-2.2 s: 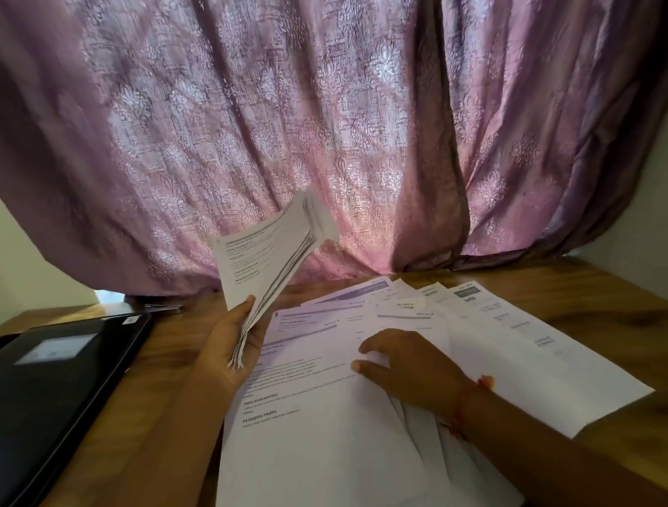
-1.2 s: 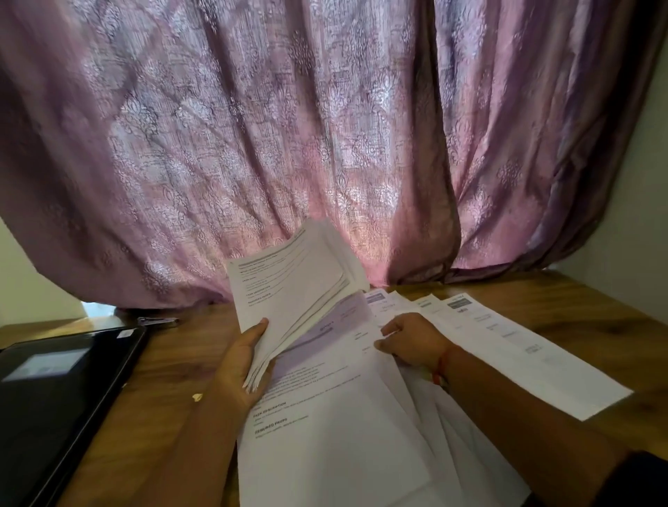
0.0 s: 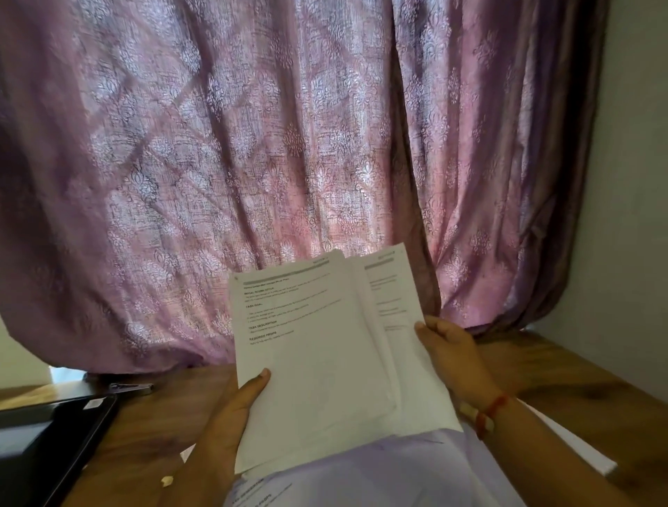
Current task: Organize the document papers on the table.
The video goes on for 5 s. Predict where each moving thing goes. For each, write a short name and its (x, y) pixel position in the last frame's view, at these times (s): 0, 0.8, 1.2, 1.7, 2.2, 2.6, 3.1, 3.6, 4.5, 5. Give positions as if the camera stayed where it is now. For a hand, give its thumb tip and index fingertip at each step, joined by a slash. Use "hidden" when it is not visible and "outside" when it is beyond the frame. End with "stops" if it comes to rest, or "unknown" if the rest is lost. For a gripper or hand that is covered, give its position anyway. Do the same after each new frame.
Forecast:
thick stack of printed papers: (308, 355) (333, 328) (329, 357) (337, 352) (331, 364) (315, 358) (311, 363) (334, 346) (387, 344) (485, 369)
pile of loose printed papers: (391, 470) (391, 470) (391, 470) (391, 470) (391, 470) (382, 506) outside (324, 495) stops
left hand: (272, 373)/(280, 367) (302, 364)/(293, 334) (306, 369)/(300, 341) (305, 366)/(302, 350) (312, 389)/(308, 371) (297, 385)/(295, 373) (285, 390)/(280, 376) (308, 378)/(302, 357) (367, 386)/(362, 359) (472, 403)/(479, 383)
right hand: (418, 324)/(407, 323) (394, 338)/(393, 312) (389, 346)/(390, 329) (402, 343)/(398, 335) (403, 353)/(398, 354) (426, 402)/(450, 386) (366, 419)/(385, 403) (410, 357)/(397, 377) (478, 376)/(466, 355) (576, 368)/(569, 361)

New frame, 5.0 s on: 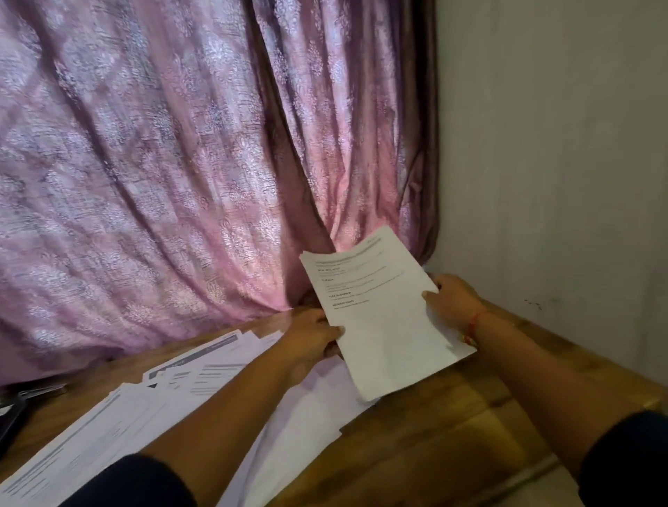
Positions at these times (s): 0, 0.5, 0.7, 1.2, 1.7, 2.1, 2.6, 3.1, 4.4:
thick stack of printed papers: (381, 308) (406, 344) (400, 343) (404, 348) (405, 334) stops
pile of loose printed papers: (209, 413) (209, 413) (209, 413) (227, 411) (220, 435) (228, 424) (226, 419) (229, 414) (218, 421)
left hand: (343, 332)/(349, 316) (378, 351)/(372, 337) (373, 348)/(363, 332) (351, 340)/(343, 326) (217, 391)/(216, 380) (232, 394)/(232, 375) (235, 403)/(239, 380) (227, 398)/(233, 379) (227, 402)/(220, 381)
right hand: (424, 291)/(423, 287) (444, 318)/(450, 317) (437, 318)/(444, 316) (360, 321)/(368, 299) (235, 433)/(240, 387) (258, 396)/(263, 361) (262, 393)/(261, 362) (259, 402)/(258, 372) (253, 392)/(249, 369)

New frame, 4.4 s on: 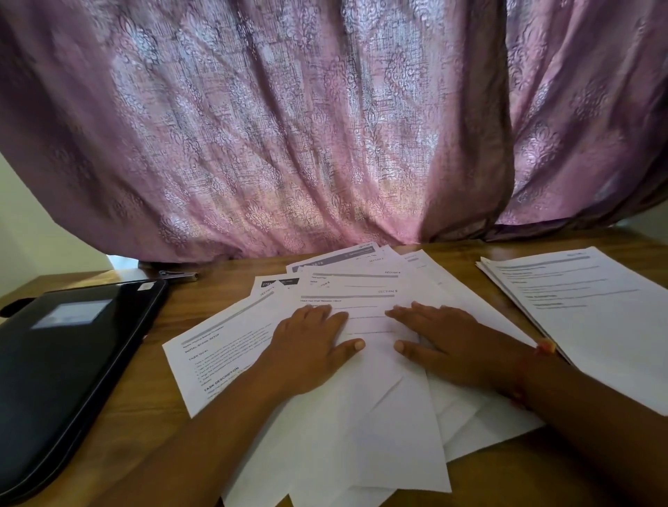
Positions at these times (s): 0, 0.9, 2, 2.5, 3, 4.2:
pile of loose printed papers: (350, 361) (366, 361) (304, 375) (281, 402) stops
thin bunch of printed sheets: hidden hidden (358, 263) (358, 268) (364, 246) (388, 316)
left hand: (358, 340)/(345, 311) (356, 333)/(336, 302) (357, 329)/(345, 303) (355, 324)/(343, 308) (354, 325)/(343, 299) (283, 260)/(332, 272)
right hand: (397, 341)/(385, 308) (411, 321)/(409, 295) (394, 266)/(395, 255) (382, 259)/(385, 259) (383, 199)/(386, 201) (444, 207)/(458, 193)

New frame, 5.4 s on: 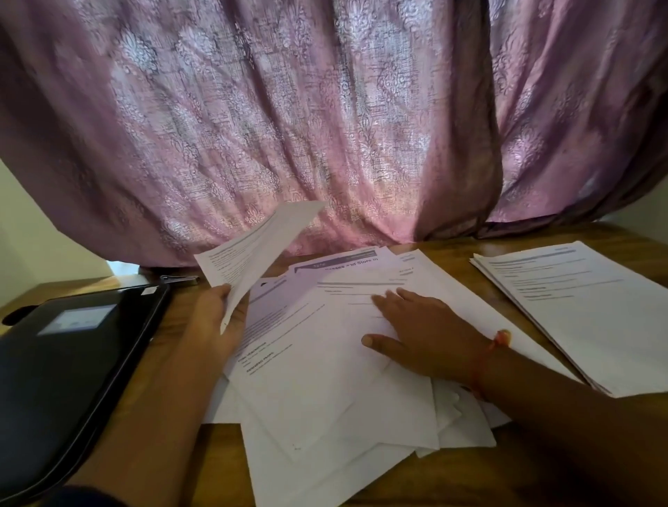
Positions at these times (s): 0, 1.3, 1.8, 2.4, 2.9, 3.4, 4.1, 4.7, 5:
pile of loose printed papers: (355, 361) (359, 361) (361, 365) (361, 361) (362, 366) (362, 368) (356, 372) stops
thin bunch of printed sheets: (250, 251) (254, 251) (261, 257) (265, 259) (287, 270) (281, 266) (274, 265) stops
left hand: (235, 282)/(241, 271) (235, 284)/(241, 276) (239, 288)/(245, 277) (240, 287)/(247, 281) (253, 290)/(263, 287) (245, 291)/(253, 288) (245, 291)/(252, 288) (243, 290)/(250, 287) (240, 288)/(249, 284)
right hand: (363, 336)/(369, 298) (364, 344)/(385, 324) (355, 361)/(358, 310) (362, 365)/(356, 311) (357, 327)/(375, 293) (361, 330)/(362, 292) (361, 314)/(357, 281) (357, 337)/(349, 296) (348, 342)/(340, 285)

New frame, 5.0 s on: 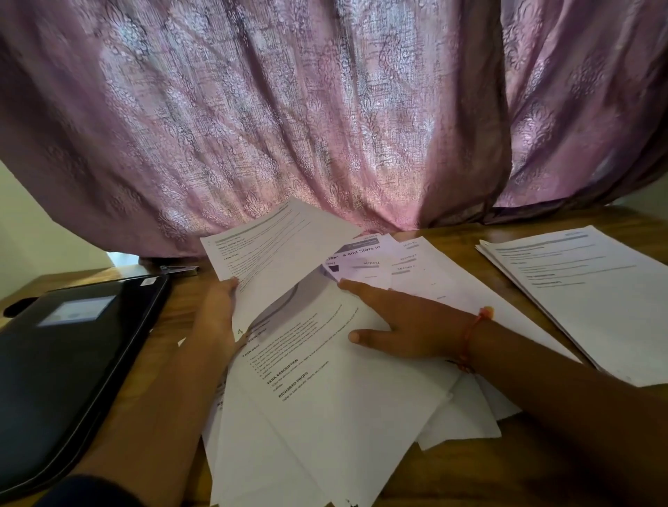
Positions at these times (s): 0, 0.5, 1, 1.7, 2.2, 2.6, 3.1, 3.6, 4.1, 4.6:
pile of loose printed papers: (355, 366) (346, 368) (337, 368) (342, 365) (349, 377) (360, 376) stops
thin bunch of printed sheets: (271, 253) (279, 257) (276, 259) (281, 261) (289, 266) (297, 274) (300, 269) (301, 248) (344, 273) (292, 239)
printed sheet: hidden hidden hidden (386, 285) (401, 297) (424, 310) (433, 237) (435, 190) (430, 273) hidden
left hand: (239, 278)/(249, 273) (242, 279)/(252, 276) (239, 278)/(249, 276) (241, 280)/(251, 279) (243, 279)/(252, 278) (250, 274)/(251, 267) (252, 272)/(254, 263) (256, 256)/(261, 242) (282, 265)/(290, 257) (258, 263)/(260, 255)
right hand: (350, 332)/(341, 273) (362, 329)/(360, 279) (365, 319)/(365, 280) (375, 303)/(376, 285) (400, 302)/(415, 274) (414, 307)/(434, 274) (476, 206)/(480, 210) (497, 179)/(493, 164) (430, 223)/(412, 227) (388, 269)/(374, 272)

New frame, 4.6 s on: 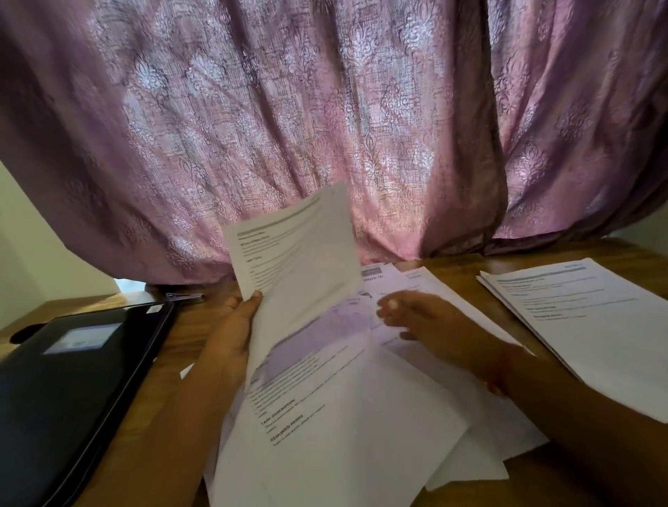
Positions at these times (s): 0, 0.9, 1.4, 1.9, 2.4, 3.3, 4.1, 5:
pile of loose printed papers: (360, 397) (358, 390) (354, 394) (354, 394) (354, 394) (354, 394) (354, 394) (370, 379)
thin bunch of printed sheets: (297, 270) (292, 283) (290, 280) (294, 279) (301, 290) (318, 281) (269, 259) (268, 266)
printed sheet: hidden hidden (364, 308) (372, 317) (398, 322) (419, 250) hidden hidden
left hand: (264, 293)/(266, 286) (251, 301)/(255, 300) (251, 306)/(258, 303) (251, 303)/(259, 303) (256, 298)/(254, 298) (265, 283)/(262, 275) (248, 296)/(252, 286) (230, 296)/(238, 292)
right hand: (391, 301)/(377, 304) (360, 354)/(362, 329) (370, 312)/(371, 322) (386, 300)/(383, 306) (408, 321)/(415, 319) (448, 243)/(433, 247) (350, 352)/(338, 333) (353, 382)/(352, 350)

